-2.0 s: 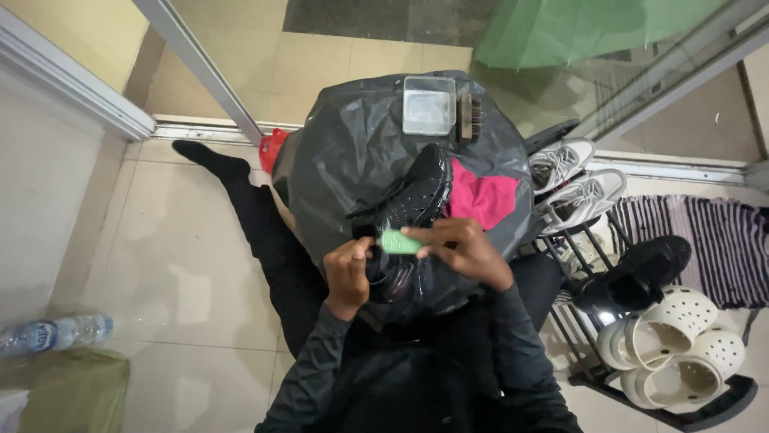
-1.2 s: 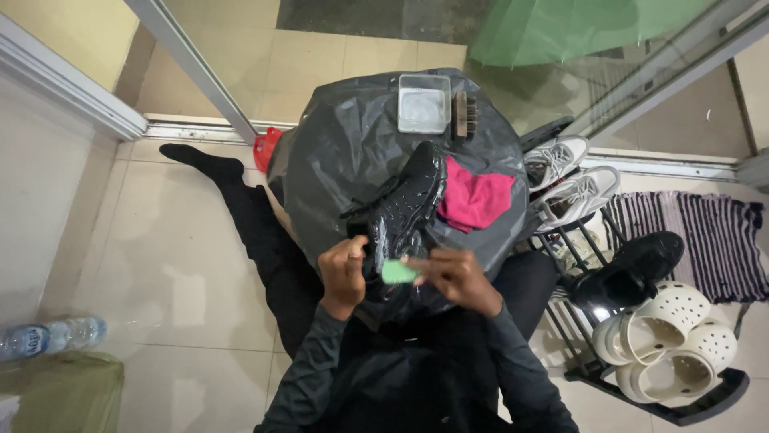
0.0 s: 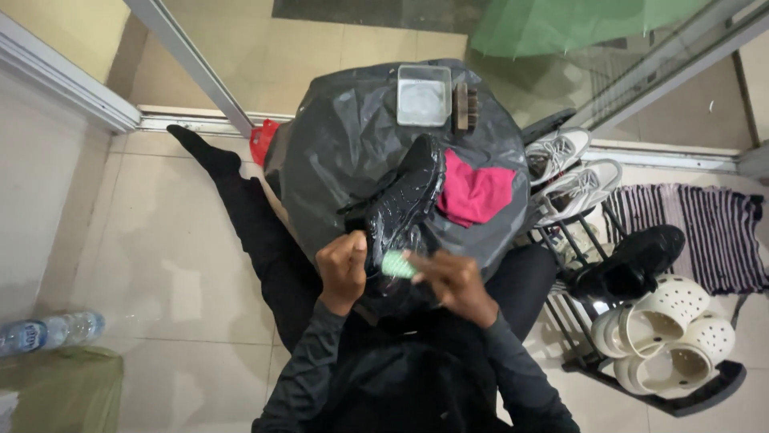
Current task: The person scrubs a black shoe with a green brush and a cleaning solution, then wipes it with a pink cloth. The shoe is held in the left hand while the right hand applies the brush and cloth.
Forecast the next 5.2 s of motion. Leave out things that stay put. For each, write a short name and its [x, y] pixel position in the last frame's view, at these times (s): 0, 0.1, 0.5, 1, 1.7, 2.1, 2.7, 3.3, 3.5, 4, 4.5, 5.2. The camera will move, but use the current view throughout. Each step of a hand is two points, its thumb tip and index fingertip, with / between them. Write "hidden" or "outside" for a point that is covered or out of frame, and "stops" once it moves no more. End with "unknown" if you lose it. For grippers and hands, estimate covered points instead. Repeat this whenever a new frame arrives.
green scrub brush: [405, 266] [424, 236] [405, 269] [415, 253] [408, 271] [401, 286] [401, 280] [402, 279] [394, 291] [410, 262] [407, 274] [409, 263]
left hand: [360, 237]/[358, 264] [361, 236]/[357, 265] [363, 235]/[362, 262] [370, 236]/[367, 257] [370, 235]/[366, 259] [370, 233]/[366, 253] [373, 234]/[370, 248] [374, 235]/[370, 252] [374, 235]/[371, 250] stops
right hand: [424, 268]/[411, 258] [431, 255]/[420, 240] [421, 274]/[408, 262] [430, 270]/[413, 256] [424, 282]/[412, 265] [423, 286]/[407, 274] [423, 282]/[410, 268] [424, 284]/[410, 268] [419, 290]/[402, 277] [426, 281]/[409, 268] [428, 280]/[414, 264] [423, 277]/[410, 262]

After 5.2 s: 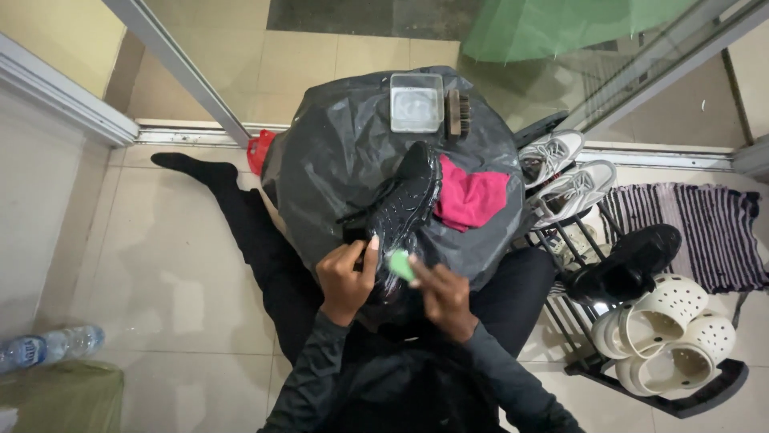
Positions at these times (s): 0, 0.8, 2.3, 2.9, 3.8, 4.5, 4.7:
green scrub brush: [405, 268] [403, 281] [394, 287] [394, 291] [400, 283] [403, 273] [403, 275]

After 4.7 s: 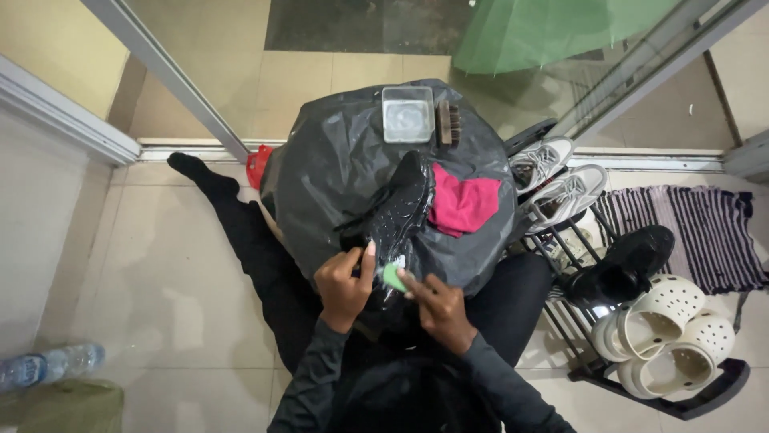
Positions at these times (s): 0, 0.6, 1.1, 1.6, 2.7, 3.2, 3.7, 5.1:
green scrub brush: [399, 280] [400, 278] [397, 288] [401, 278] [403, 283] [405, 278] [397, 292] [410, 257]
right hand: [419, 291]/[401, 274] [418, 291]/[400, 270] [394, 302]/[385, 280] [406, 296]/[397, 270] [402, 303]/[394, 276] [402, 292]/[398, 265] [396, 302]/[392, 279] [411, 279]/[404, 263]

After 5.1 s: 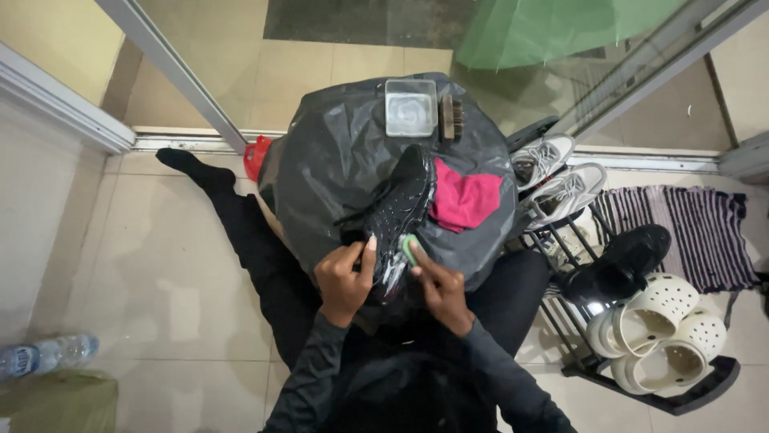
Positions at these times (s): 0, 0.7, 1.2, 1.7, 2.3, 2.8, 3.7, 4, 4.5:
green scrub brush: [411, 253] [408, 270] [407, 255] [392, 286] [390, 294] [407, 251] [412, 242] [412, 240] [398, 290]
right hand: [412, 275]/[404, 259] [405, 286]/[395, 272] [410, 275]/[400, 255] [397, 294]/[389, 280] [402, 296]/[388, 283] [409, 278]/[403, 262] [418, 263]/[408, 246] [416, 255]/[404, 237] [403, 298]/[394, 291]

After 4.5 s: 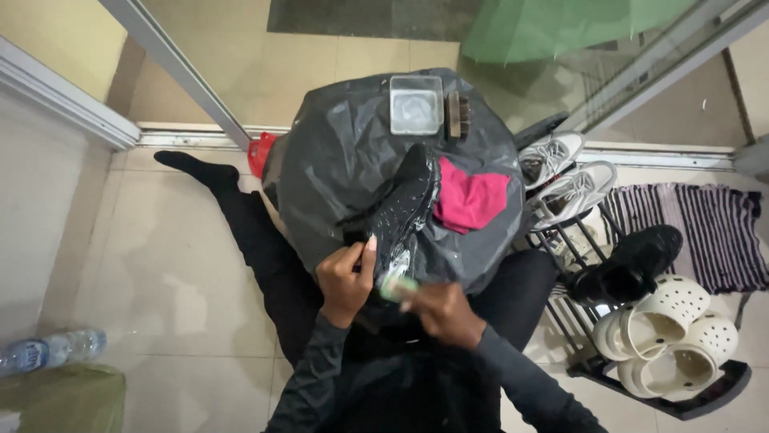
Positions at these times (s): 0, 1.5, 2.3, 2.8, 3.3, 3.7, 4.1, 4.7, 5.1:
black shoe: [398, 215] [398, 207] [393, 207] [386, 208] [389, 198] [395, 206] stops
green scrub brush: [401, 290] [443, 201] [454, 200] [462, 152] [470, 166] stops
pink cloth: [470, 197] [470, 197] [470, 197] [470, 197] [470, 197] [455, 199] [463, 205] [445, 203] [452, 216]
left hand: [372, 240]/[368, 261] [367, 219]/[364, 246] [357, 220]/[359, 234] [347, 223]/[354, 240] [352, 217]/[357, 242] [358, 220]/[365, 238] stops
right hand: [407, 298]/[397, 291] [453, 226]/[440, 205] [454, 214]/[454, 183] [469, 164]/[472, 144] [490, 191]/[489, 186] [470, 191]/[478, 176] [497, 180]/[497, 185] [416, 219]/[427, 208] [427, 225]/[431, 222]

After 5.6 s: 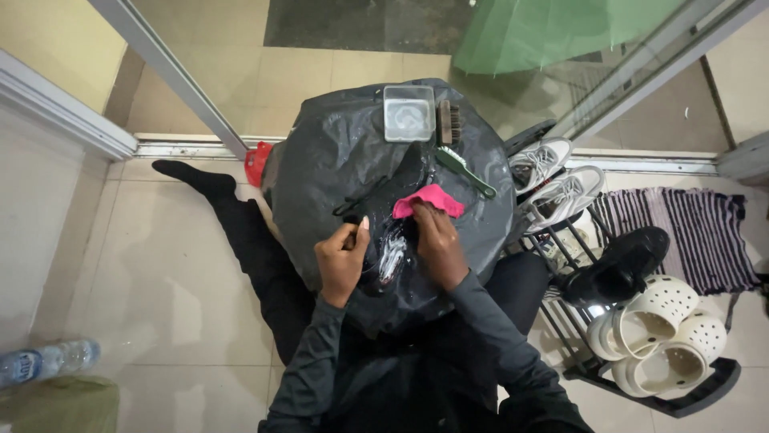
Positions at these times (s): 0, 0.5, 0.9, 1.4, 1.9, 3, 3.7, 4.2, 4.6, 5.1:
pink cloth: [429, 201] [431, 204] [432, 204] [428, 205] [417, 228] [420, 235] [418, 253] [419, 260] [425, 251] [426, 255]
right hand: [414, 216]/[412, 205] [426, 220]/[417, 206] [433, 220]/[422, 206] [421, 226]/[405, 209] [412, 254]/[395, 237] [409, 262]/[398, 250] [406, 283]/[395, 273] stops

